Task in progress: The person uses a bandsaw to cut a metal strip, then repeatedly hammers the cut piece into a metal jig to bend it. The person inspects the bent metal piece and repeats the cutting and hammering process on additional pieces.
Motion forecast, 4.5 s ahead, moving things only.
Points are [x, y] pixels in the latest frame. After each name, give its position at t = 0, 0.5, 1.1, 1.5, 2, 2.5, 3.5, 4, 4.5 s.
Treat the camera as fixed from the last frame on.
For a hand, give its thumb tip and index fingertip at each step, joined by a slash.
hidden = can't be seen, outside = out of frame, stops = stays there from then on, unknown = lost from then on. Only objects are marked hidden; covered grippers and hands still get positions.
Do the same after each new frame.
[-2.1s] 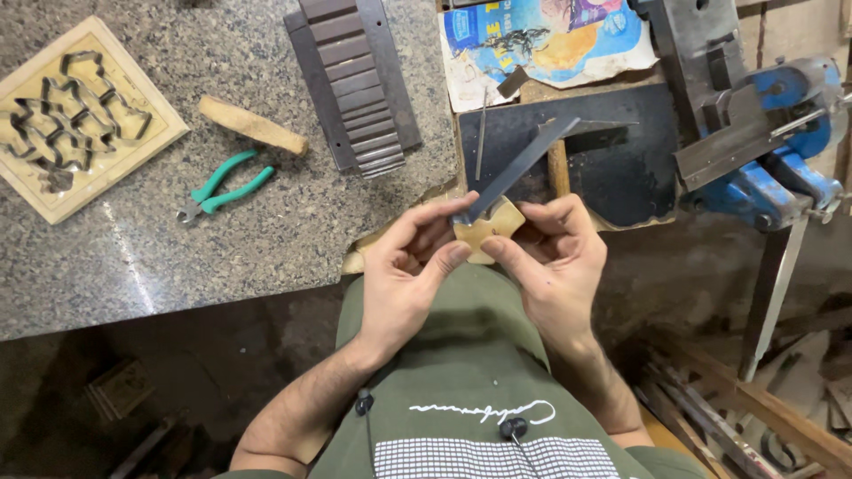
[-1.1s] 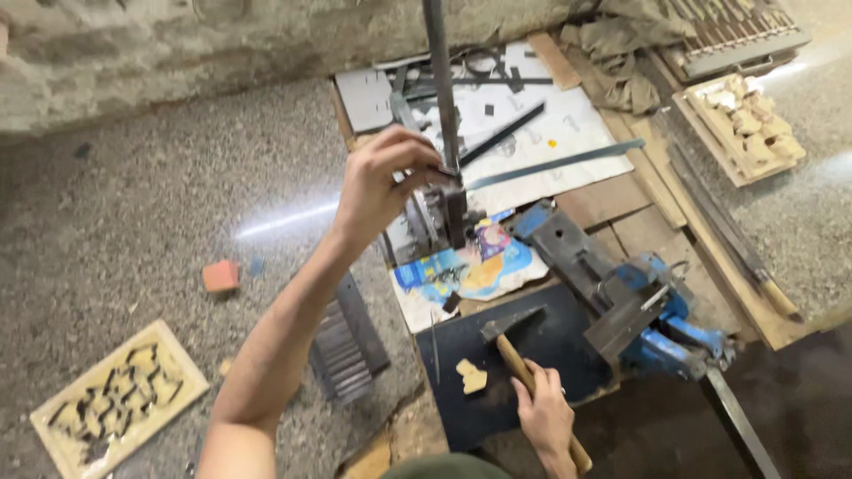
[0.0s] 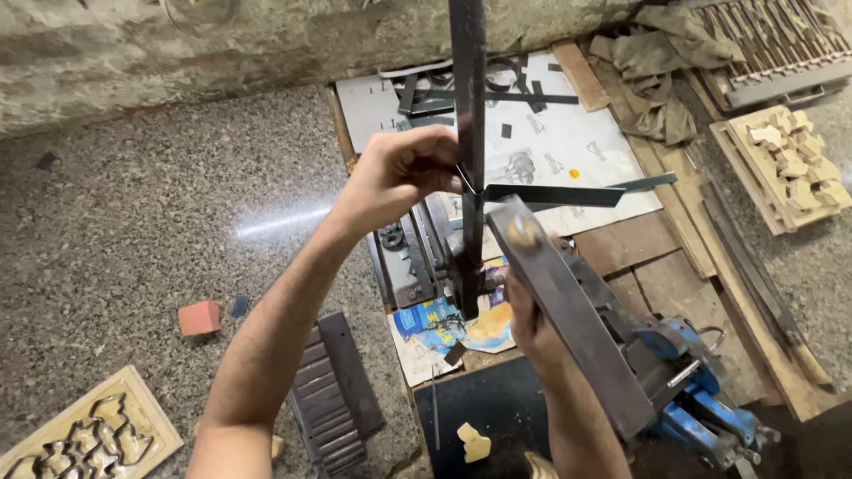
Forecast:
bent steel strip: [535, 196] [532, 185] [508, 201] [482, 436] [420, 440] [408, 448] [446, 466] [446, 461] [405, 435]
small wooden template piece: [473, 443] [473, 443] [473, 443] [473, 443] [473, 443] [482, 458] outside outside [437, 469]
wooden-handled hammer: [535, 273] [505, 274] [532, 431] [545, 454] [526, 410] stops
left hand: [449, 172]/[470, 154] [457, 167]/[463, 144] [459, 249]/[462, 240] [440, 455]/[446, 432] outside/[384, 442] outside outside outside outside
right hand: [511, 268]/[525, 230] [499, 279]/[509, 251] [523, 423]/[523, 402] outside/[571, 458] [483, 465]/[491, 445] outside/[489, 442] outside outside outside/[434, 475]

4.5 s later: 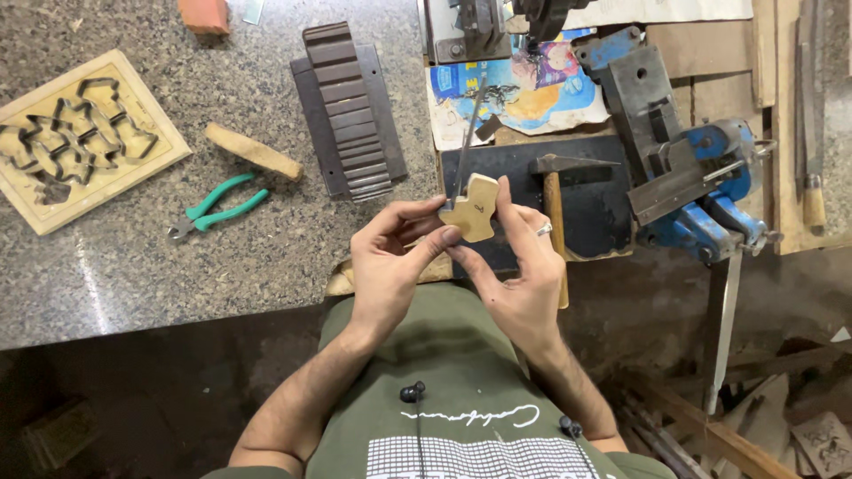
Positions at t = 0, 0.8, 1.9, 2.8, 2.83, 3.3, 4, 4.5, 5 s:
bent steel strip: [465, 153] [461, 191] [525, 316] [487, 215] [490, 214] [622, 157] [693, 102] [689, 101] [687, 95]
small wooden template piece: [471, 210] [488, 224] [521, 311] [490, 217] stops
steel lever handle of blue bender: [723, 329] [723, 329] [723, 329] [723, 329] [723, 329] [723, 329] [676, 346] [661, 334] [660, 326]
left hand: [450, 232]/[442, 202] [464, 262]/[459, 230] [477, 344]/[522, 323] [460, 219]/[485, 212] [466, 216]/[488, 209] [602, 161]/[621, 153] [680, 105]/[695, 95] [679, 111]/[689, 99] [672, 107]/[682, 99]
right hand: [458, 250]/[503, 181] [479, 254]/[507, 190] [554, 334]/[528, 267] [517, 212]/[517, 170] [528, 211]/[532, 172] [703, 327]/[735, 319] [723, 409]/[732, 414] [692, 384]/[700, 398] [698, 386]/[702, 392]

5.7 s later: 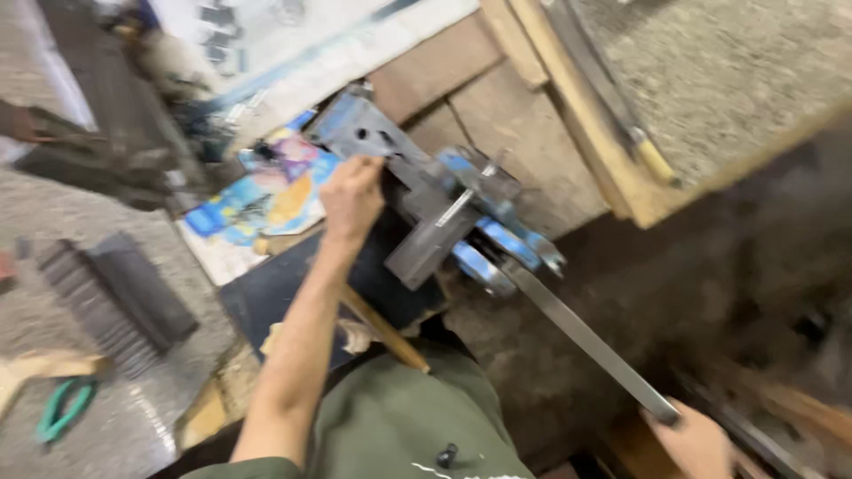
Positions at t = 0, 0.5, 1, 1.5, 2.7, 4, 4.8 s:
bent steel strip: [386, 149] [388, 150] [363, 178] [192, 385] [131, 381] [179, 335] [339, 162]
small wooden template piece: [272, 339] hidden hidden hidden [210, 376] [274, 332] [322, 283]
steel lever handle of blue bender: [591, 341] [605, 335] [582, 335] [549, 373] [549, 373] [549, 373] [623, 324]
left hand: [385, 160]/[391, 149] [373, 171]/[385, 154] [336, 198]/[354, 185] [173, 378]/[125, 370] [110, 432]/[142, 388] [165, 368]/[190, 361] [328, 207]/[328, 197]
right hand: [643, 399]/[658, 392] [644, 400]/[657, 393] [616, 387]/[631, 377] [247, 390]/[218, 389] [166, 406]/[178, 396] [247, 350]/[258, 336] [620, 379]/[647, 390]

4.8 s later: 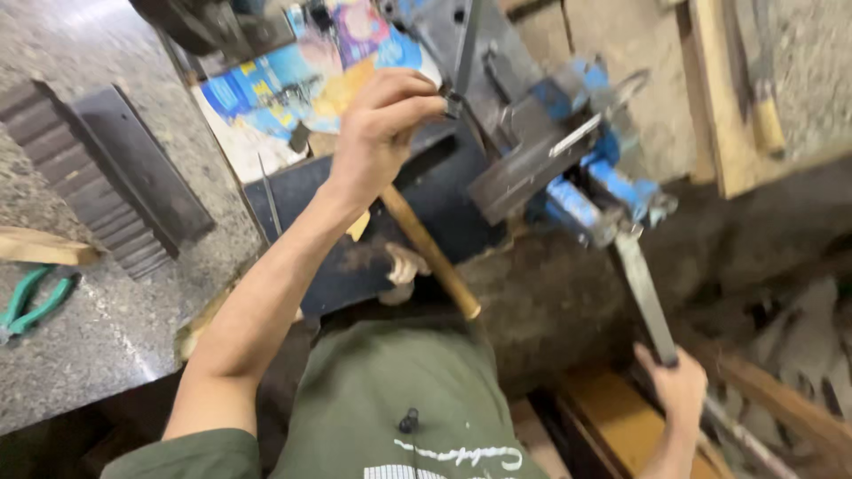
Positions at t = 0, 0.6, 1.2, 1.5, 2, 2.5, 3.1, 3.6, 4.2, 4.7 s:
bent steel strip: [463, 60] [512, 38] [521, 40] [536, 10] [388, 191] [209, 302] [222, 362] [252, 341] [264, 345] [297, 372]
small wooden template piece: [358, 225] [358, 225] [358, 225] [358, 225] [358, 225] [327, 271] [284, 389] [322, 368] [367, 330] [402, 341]
steel lever handle of blue bender: [646, 298] [642, 319] [646, 324] [657, 315] [676, 307] stops
left hand: [426, 122]/[440, 107] [465, 67]/[483, 61] [468, 61]/[483, 54] [484, 49]/[505, 41] [334, 225]/[320, 170] [199, 346]/[177, 322] [219, 410]/[184, 413] [253, 398]/[215, 395] [268, 413]/[229, 408] [273, 414]/[241, 423]
right hand: [639, 351]/[661, 363] [677, 370]/[699, 366] [670, 361]/[684, 349] [678, 371]/[698, 366] [405, 275]/[401, 234] [326, 302]/[321, 265] [264, 425]/[190, 471] [269, 437]/[253, 408] [305, 409]/[323, 331] [333, 419]/[352, 355]

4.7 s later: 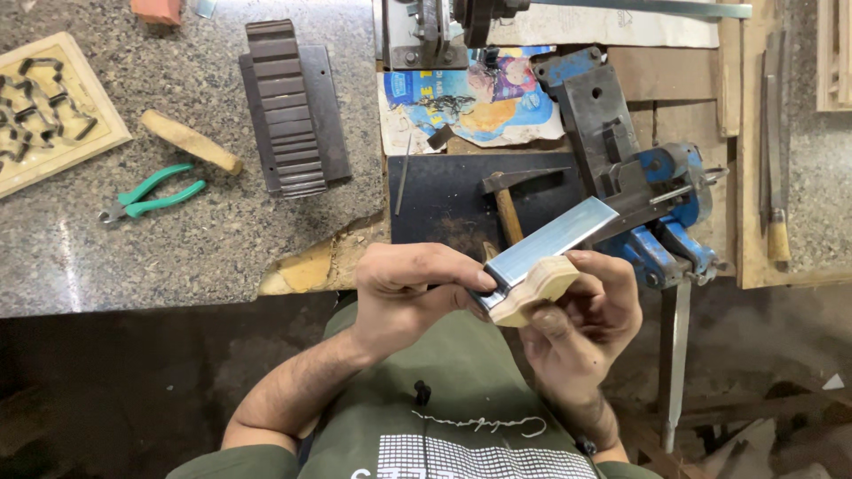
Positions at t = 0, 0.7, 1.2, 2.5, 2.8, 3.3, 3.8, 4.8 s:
bent steel strip: [543, 247] [552, 217] [432, 198] [330, 205] [336, 182] [334, 186] [339, 196] [342, 196]
small wooden template piece: [534, 290] [527, 256] [472, 214] [451, 201] stops
wooden-handled hammer: [509, 220] [509, 220] [509, 220] [509, 220] [509, 220] [493, 242] [389, 273] [403, 275]
left hand: [476, 293]/[482, 279] [486, 257]/[492, 245] [417, 217]/[407, 191] [332, 232]/[346, 249] [326, 208]/[337, 228] stops
right hand: [535, 303]/[571, 253] [543, 270]/[564, 248] [473, 213]/[488, 198] [319, 184]/[309, 162] [443, 198]/[456, 166] [472, 287]/[501, 258] [379, 314]/[397, 286] [372, 310]/[393, 281]

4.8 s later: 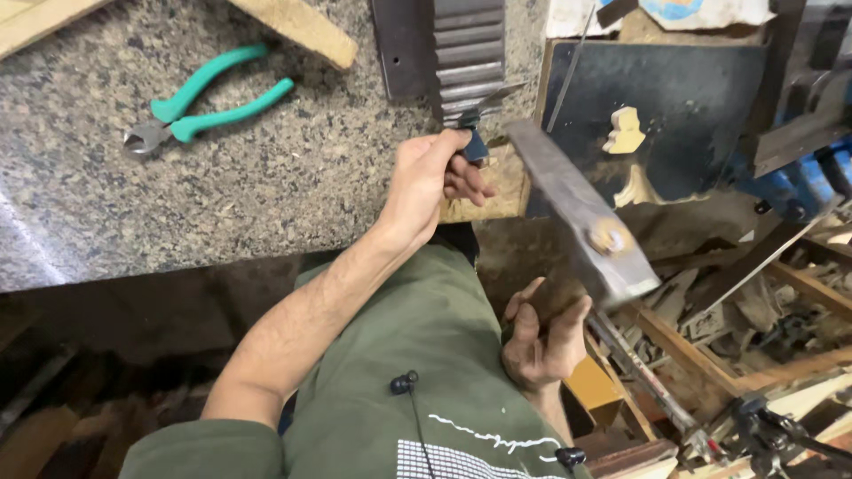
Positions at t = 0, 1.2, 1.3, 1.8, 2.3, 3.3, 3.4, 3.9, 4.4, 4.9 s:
bent steel strip: [477, 114] [475, 118] [480, 111] [469, 131] [452, 125] [664, 164] [644, 160] [647, 131] [845, 211] outside
small wooden template piece: [623, 132] [623, 132] [623, 132] [623, 132] [623, 132] [623, 132] [623, 132] [639, 150] [788, 240] [823, 288]
wooden-handled hammer: [586, 259] [550, 256] [572, 275] [559, 251] [497, 242] outside stops
left hand: [457, 137]/[469, 166] [459, 132]/[471, 160] [458, 137]/[473, 165] [455, 133]/[469, 156] [446, 136]/[461, 164] [628, 198]/[619, 148] [623, 187]/[619, 130] [631, 171]/[629, 120] [730, 257]/[803, 256] [787, 294]/[850, 317]
right hand: [525, 293]/[570, 266] [509, 297]/[528, 277] [507, 299]/[529, 281] [514, 288]/[566, 268] [492, 289]/[525, 266] [689, 188]/[710, 164] [693, 182]/[712, 156] [646, 155]/[654, 137] [807, 253]/[838, 225] [834, 306]/outside

